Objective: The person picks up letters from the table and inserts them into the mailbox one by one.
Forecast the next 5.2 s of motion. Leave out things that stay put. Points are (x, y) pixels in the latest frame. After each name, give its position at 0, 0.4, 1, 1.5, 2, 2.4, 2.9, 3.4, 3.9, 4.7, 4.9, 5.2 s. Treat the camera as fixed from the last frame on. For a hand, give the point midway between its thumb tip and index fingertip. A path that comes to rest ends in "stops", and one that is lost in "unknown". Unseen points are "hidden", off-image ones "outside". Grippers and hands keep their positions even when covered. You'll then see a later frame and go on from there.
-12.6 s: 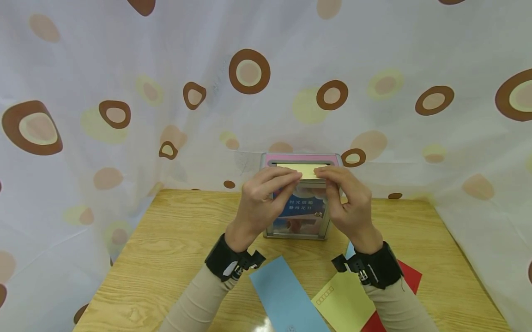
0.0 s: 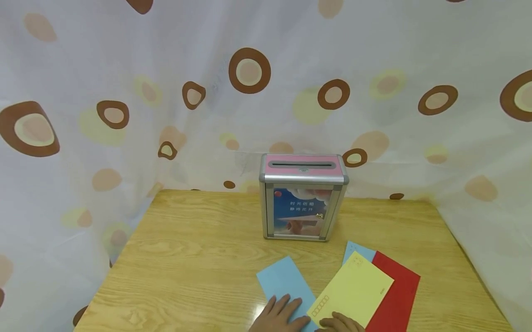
yellow envelope: (352, 293) (349, 292) (345, 290) (343, 287) (338, 274) (338, 273) (336, 270) (331, 268) (311, 271) (304, 265) (305, 255) (304, 232)
light blue envelope: (292, 301) (289, 297) (284, 292) (282, 289) (280, 284) stops
left hand: (315, 324) (311, 319) (303, 315) (301, 312) (296, 304) (295, 303) (292, 288) (297, 279) (308, 277) (303, 259) (302, 251) (300, 234)
right hand: outside (315, 331) (309, 322) (307, 317) (309, 300) (310, 298) (315, 294) (318, 289) (321, 282) (319, 262) (321, 249) (324, 226)

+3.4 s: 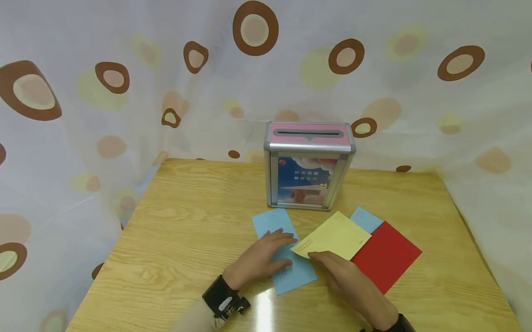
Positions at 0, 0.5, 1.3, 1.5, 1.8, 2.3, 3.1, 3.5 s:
yellow envelope: (332, 239) (313, 241) (306, 235) (308, 225) (307, 203) (311, 169) (315, 141) (315, 136)
left hand: (299, 248) (310, 246) (305, 229) (305, 222) (303, 206) (305, 167) (311, 136) (311, 134)
right hand: (319, 257) (322, 251) (321, 232) (323, 221) (328, 198) (344, 168) (353, 142) (353, 134)

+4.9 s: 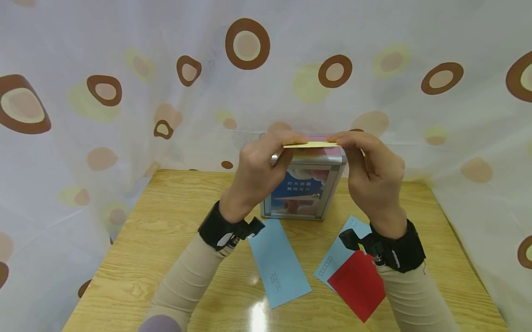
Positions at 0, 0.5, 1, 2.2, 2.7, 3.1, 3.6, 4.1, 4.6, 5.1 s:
left hand: (306, 144) (307, 146) (308, 146) (309, 151) (308, 154) (309, 156) (308, 157) stops
right hand: (342, 142) (341, 142) (341, 144) (333, 150) (330, 154) (330, 154) (329, 154) (328, 155) stops

